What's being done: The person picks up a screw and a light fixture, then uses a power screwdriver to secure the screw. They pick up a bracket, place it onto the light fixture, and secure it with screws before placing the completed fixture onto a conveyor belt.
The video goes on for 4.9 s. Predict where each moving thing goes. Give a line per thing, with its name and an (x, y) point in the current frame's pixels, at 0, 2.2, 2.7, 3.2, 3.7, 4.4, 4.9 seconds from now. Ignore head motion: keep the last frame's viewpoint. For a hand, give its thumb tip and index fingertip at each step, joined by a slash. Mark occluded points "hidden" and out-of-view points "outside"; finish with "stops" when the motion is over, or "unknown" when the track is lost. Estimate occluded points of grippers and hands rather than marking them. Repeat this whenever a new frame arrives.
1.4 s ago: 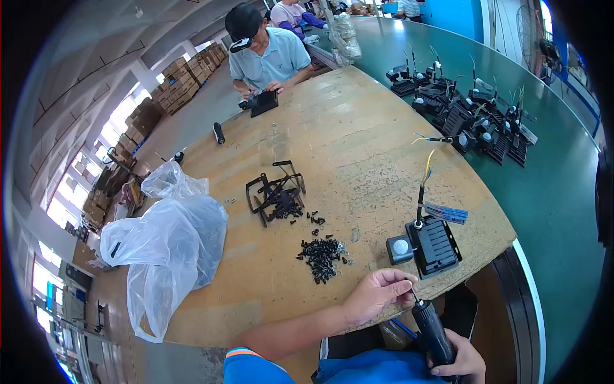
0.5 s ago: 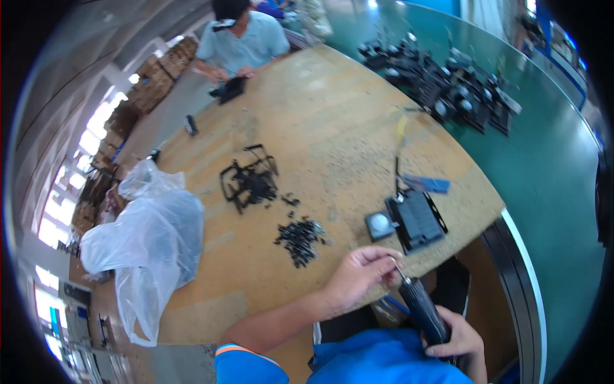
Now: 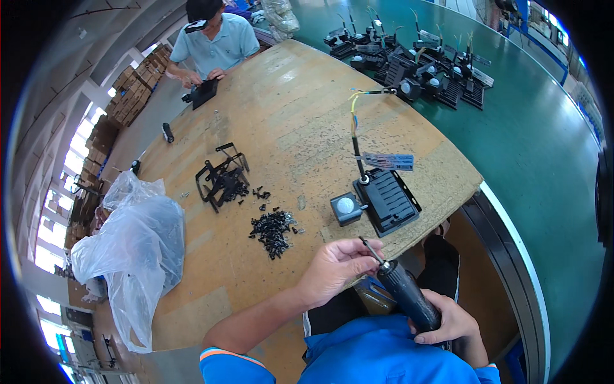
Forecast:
black power screwdriver: (408, 294) (419, 287) (419, 285) (421, 285) stops
small black screw: (364, 241) (390, 230) (390, 228) (392, 226) (393, 224) (395, 223) (393, 219)
right hand: (414, 345)/(406, 303) (420, 337)/(414, 290) (421, 336)/(415, 290) unknown

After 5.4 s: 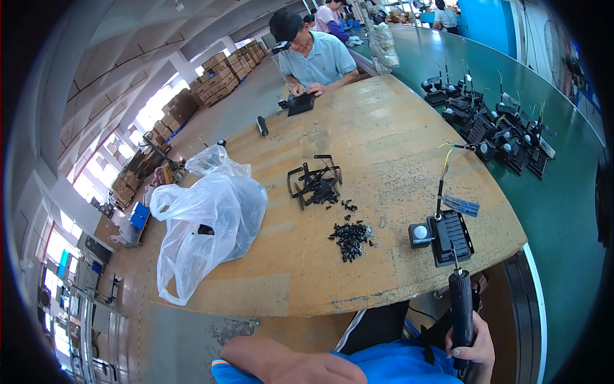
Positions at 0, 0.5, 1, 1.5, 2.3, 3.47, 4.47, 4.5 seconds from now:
black power screwdriver: (461, 308) (471, 314) (473, 303) (470, 307) (470, 308) (474, 311) stops
small black screw: (453, 248) (469, 254) (467, 243) (467, 247) (467, 250) (474, 253) stops
left hand: outside (384, 291)/(386, 286) (371, 275)/(375, 271) (374, 276)/(378, 273) unknown
right hand: (451, 354)/(455, 313) (455, 356)/(464, 313) (459, 347)/(465, 303) (456, 351)/(462, 306) (456, 349)/(463, 306) (460, 350)/(468, 309) stops

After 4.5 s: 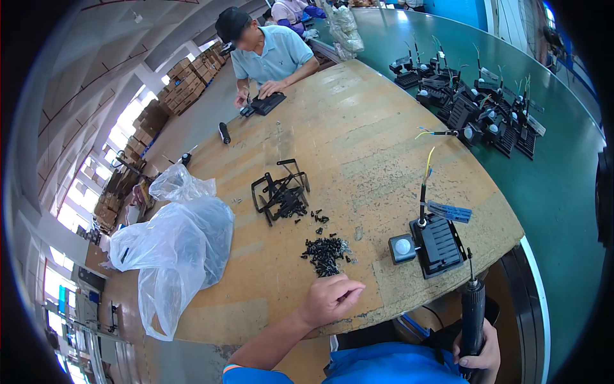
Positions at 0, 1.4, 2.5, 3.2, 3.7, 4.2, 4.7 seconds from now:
black power screwdriver: (473, 319) (469, 335) (456, 330) (451, 323) (452, 322) (462, 320) (468, 316)
small black screw: (469, 253) (456, 276) (433, 271) (425, 269) (425, 270) (433, 267) (437, 266)
left hand: (360, 289)/(363, 286) (348, 268)/(348, 259) (439, 268)/(441, 263) (432, 262)/(432, 259) (433, 264)/(435, 261) (420, 258)/(441, 247) (425, 263)/(444, 245)
right hand: (459, 363)/(466, 316) (458, 378)/(465, 339) (447, 373)/(454, 333) (448, 364)/(446, 324) (452, 362)/(447, 323) (459, 361)/(459, 323) (466, 355)/(469, 313)

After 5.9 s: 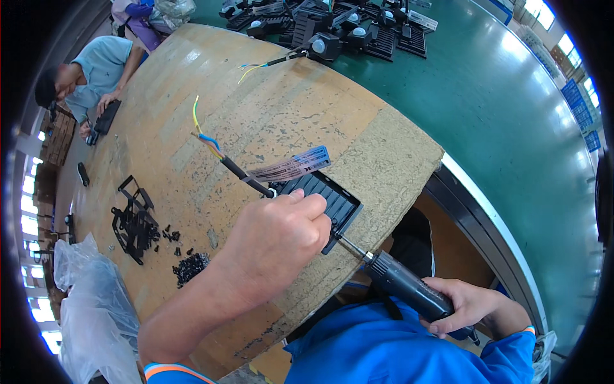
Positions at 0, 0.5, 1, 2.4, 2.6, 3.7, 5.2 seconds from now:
black power screwdriver: (409, 286) (406, 285) (510, 233) (502, 178) (502, 181) (505, 179) (406, 140)
black light fixture with sensor: (320, 207) (318, 203) (325, 200) (439, 179) (479, 103) (407, 24) hidden
left hand: (317, 230)/(310, 227) (308, 232)/(313, 219) (314, 214)/(340, 175) (409, 208)/(466, 165) (474, 104)/(500, 99) (392, 8)/(385, 9) (279, 221)/(279, 170)
right hand: (428, 335)/(406, 297) (430, 330)/(401, 299) (519, 262)/(490, 221) (509, 177)/(491, 168) (509, 183)/(491, 173) (520, 197)/(489, 185) (410, 170)/(389, 128)

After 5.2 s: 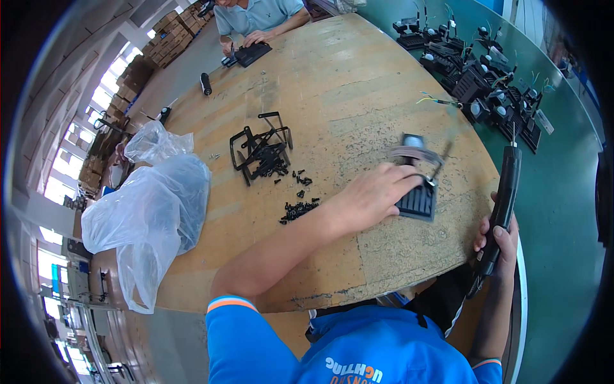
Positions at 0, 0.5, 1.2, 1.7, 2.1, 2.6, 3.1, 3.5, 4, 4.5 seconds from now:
black power screwdriver: (503, 206) (507, 213) (481, 196) (489, 197) (489, 197) (489, 197) (476, 184) (531, 231) (532, 280) (519, 328)
black U-shaped metal bracket: (233, 154) (242, 149) (255, 159) (390, 243) (415, 252) (404, 242) (384, 212) (397, 207) (408, 213) (402, 218)
left hand: (396, 217)/(419, 182) (243, 148)/(248, 140) (249, 171)/(261, 167) (347, 206)/(367, 216) (385, 222)/(402, 251) (376, 222)/(398, 235) (374, 185)/(383, 190) (385, 196)/(392, 187) (417, 222)/(403, 165) (420, 231)/(408, 164)
right hand: (498, 226)/(494, 194) (506, 226)/(499, 198) (476, 210)/(482, 188) (446, 258)/(458, 232) (431, 271)/(448, 274) (421, 267)/(437, 271) (485, 215)/(494, 196) (525, 271)/(514, 233) (516, 325)/(517, 270) (486, 373)/(504, 312)

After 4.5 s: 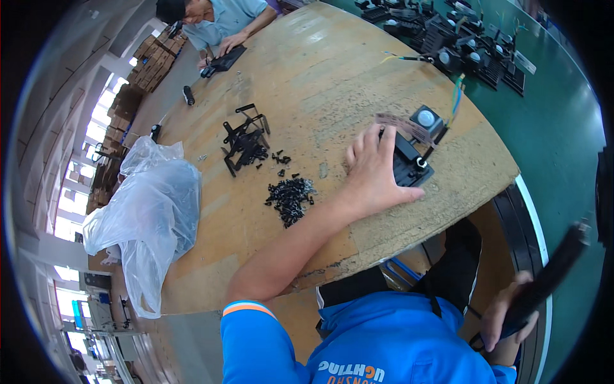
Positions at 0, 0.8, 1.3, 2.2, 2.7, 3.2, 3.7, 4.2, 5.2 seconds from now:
black power screwdriver: (542, 283) (482, 266) (444, 277) (446, 280) (449, 273) (457, 270) (457, 266) (458, 286) (452, 278)
black light fixture with sensor: (402, 163) (396, 163) (396, 163) (396, 163) (396, 163) (396, 163) (396, 163) (416, 192) (419, 185)
black U-shaped metal bracket: (389, 180) (378, 175) (378, 175) (378, 175) (378, 175) (378, 175) (378, 175) (397, 209) (380, 173)
small black screw: hidden hidden (398, 204) (406, 207) (411, 199) (423, 193) (423, 188) (423, 218) (420, 204)
left hand: (412, 192)/(385, 123) (279, 155)/(285, 147) (386, 200)/(394, 189) (403, 215)/(406, 194) (333, 211)/(335, 200) (320, 210)/(318, 203) (351, 147)/(349, 143) (401, 159)/(402, 154) (416, 193)/(413, 187)
right hand: (512, 343)/(521, 267) (471, 328)/(470, 270) (447, 334)/(444, 275) (448, 334)/(443, 281) (449, 332)/(443, 281) (456, 327)/(453, 276) (456, 324)/(455, 271) (456, 337)/(456, 288) (448, 331)/(453, 281)

